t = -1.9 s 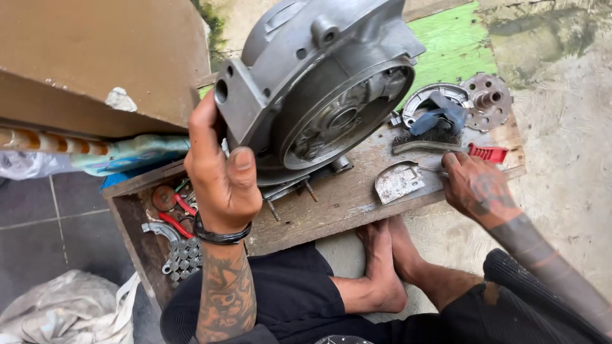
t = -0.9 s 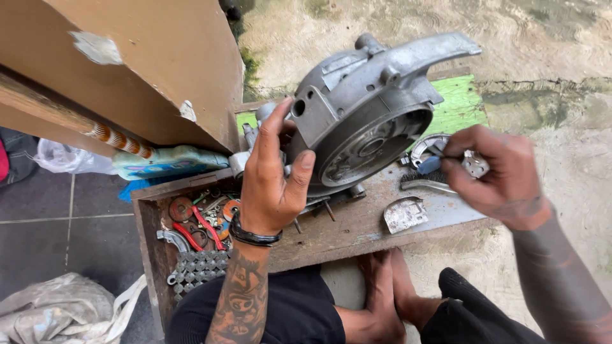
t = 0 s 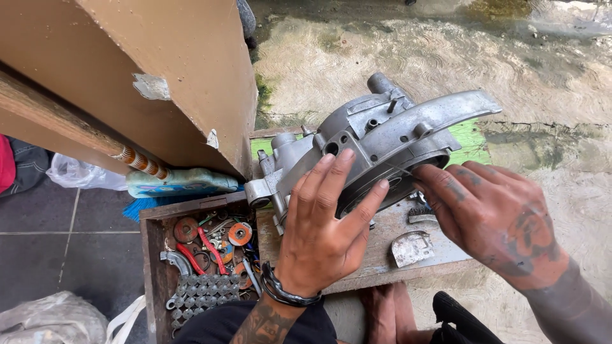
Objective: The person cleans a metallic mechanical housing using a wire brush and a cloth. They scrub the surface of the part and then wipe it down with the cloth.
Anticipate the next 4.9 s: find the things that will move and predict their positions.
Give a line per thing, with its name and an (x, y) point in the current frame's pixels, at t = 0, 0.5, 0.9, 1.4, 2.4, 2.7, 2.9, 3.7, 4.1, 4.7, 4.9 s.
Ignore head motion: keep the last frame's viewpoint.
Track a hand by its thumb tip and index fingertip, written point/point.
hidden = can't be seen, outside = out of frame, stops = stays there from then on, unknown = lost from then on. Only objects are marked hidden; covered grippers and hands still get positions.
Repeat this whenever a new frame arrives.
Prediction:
thin metal scraping pick: (405, 172) (402, 173) (414, 166) (419, 157) (411, 155) (411, 155) (409, 158) (419, 156) (431, 143) (426, 154) (432, 150)
left hand: (363, 212)/(386, 183) (361, 204)/(387, 169) (363, 203)/(389, 169) (361, 208)/(389, 170) (366, 213)/(390, 172) (364, 212)/(387, 173) (368, 215)/(388, 176) (340, 191)/(322, 140) (333, 194)/(319, 138) stops
right hand: (420, 185)/(421, 174) (423, 184)/(417, 176) (435, 176)/(429, 167) (449, 166)/(434, 156) (445, 158)/(429, 154) (438, 157)/(428, 152) (432, 161)/(426, 157) (451, 158)/(439, 159) (455, 148)/(450, 149) (450, 161)/(438, 156) (461, 154)/(444, 155)

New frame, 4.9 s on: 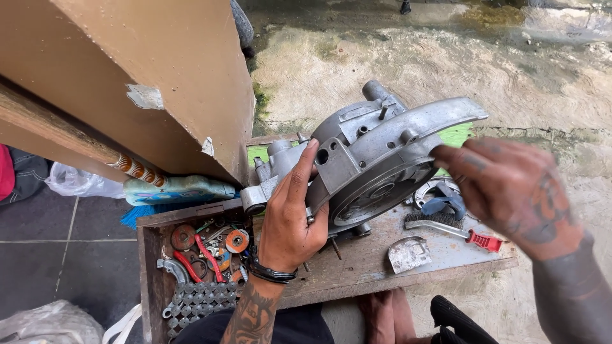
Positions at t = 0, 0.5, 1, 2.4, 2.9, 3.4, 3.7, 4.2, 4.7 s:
right hand: (449, 159)/(433, 161) (439, 164)/(432, 169) (439, 168)/(430, 163) (439, 162)/(435, 157) (444, 156)/(439, 153) (448, 153)/(444, 146) (435, 150)/(438, 149) (438, 146)/(432, 145) (440, 148)/(428, 149)

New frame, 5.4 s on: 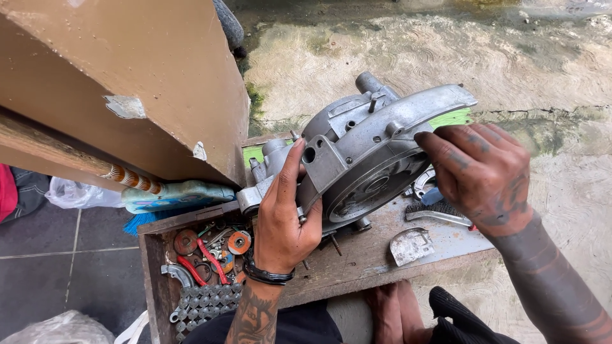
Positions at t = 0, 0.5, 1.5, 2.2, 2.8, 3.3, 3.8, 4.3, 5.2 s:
thin metal scraping pick: (405, 140) (411, 136) (402, 143) (411, 142) (411, 135) (411, 136) (406, 142) (396, 148) (398, 148)
right hand: (430, 137)/(421, 141) (429, 132)/(425, 136) (428, 142)/(417, 143) (435, 142)/(429, 144) (430, 134)/(424, 137) (427, 135)/(427, 139) (424, 141)/(420, 143) (414, 147)/(409, 148) (420, 144)/(411, 148)

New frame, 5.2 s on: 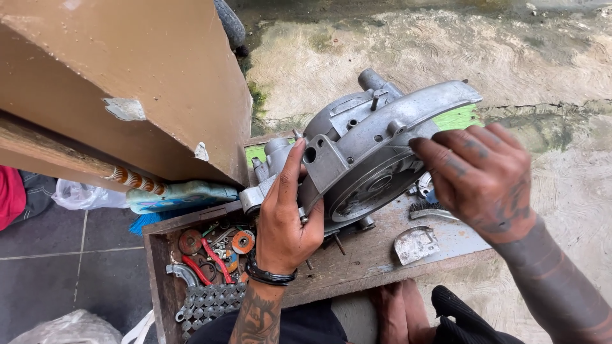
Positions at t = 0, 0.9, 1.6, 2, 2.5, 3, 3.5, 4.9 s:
right hand: (423, 141)/(414, 146) (420, 143)/(413, 145) (424, 138)/(417, 145) (423, 139)/(420, 144) (429, 144)/(411, 145) (420, 139)/(413, 146) (423, 136)/(421, 143) (416, 151)/(403, 150)

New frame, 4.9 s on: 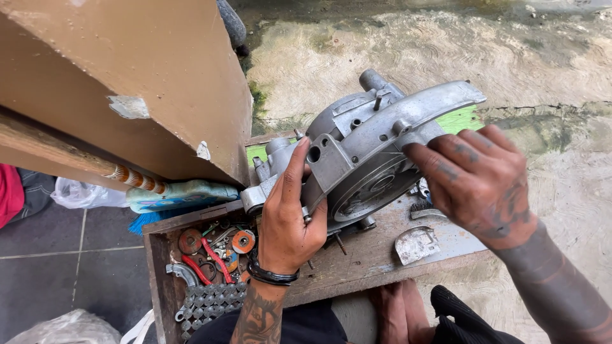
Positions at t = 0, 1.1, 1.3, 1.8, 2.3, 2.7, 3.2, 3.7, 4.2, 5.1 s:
thin metal scraping pick: (394, 152) (404, 143) (407, 145) (396, 151) (397, 149) (393, 155) (402, 147) (395, 153) stops
right hand: (419, 151)/(406, 149) (419, 142)/(422, 145) (429, 141)/(423, 146) (415, 150)/(406, 148) (415, 149)/(411, 148) (411, 153)/(406, 152) (434, 143)/(418, 146) (419, 149)/(407, 151) (412, 151)/(413, 150) (408, 152)/(411, 151)

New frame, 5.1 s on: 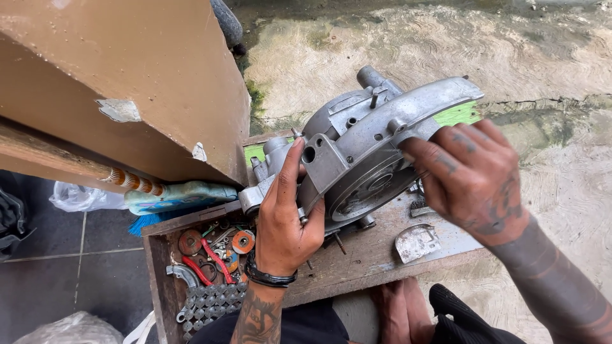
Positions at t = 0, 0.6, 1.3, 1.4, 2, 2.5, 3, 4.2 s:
gray metal engine housing: (350, 151) (351, 151) (351, 151) (350, 152) (351, 151) (351, 152) (351, 154) (334, 162)
thin metal scraping pick: (391, 148) (400, 144) (390, 152) (397, 144) (390, 153) (393, 150) (377, 161) (466, 161)
right hand: (405, 150)/(408, 149) (419, 139)/(418, 143) (401, 154)/(407, 153) (415, 144)/(414, 144) (405, 157)/(408, 152) (411, 152)/(411, 146) (399, 157)/(390, 155) (486, 167)/(484, 156)

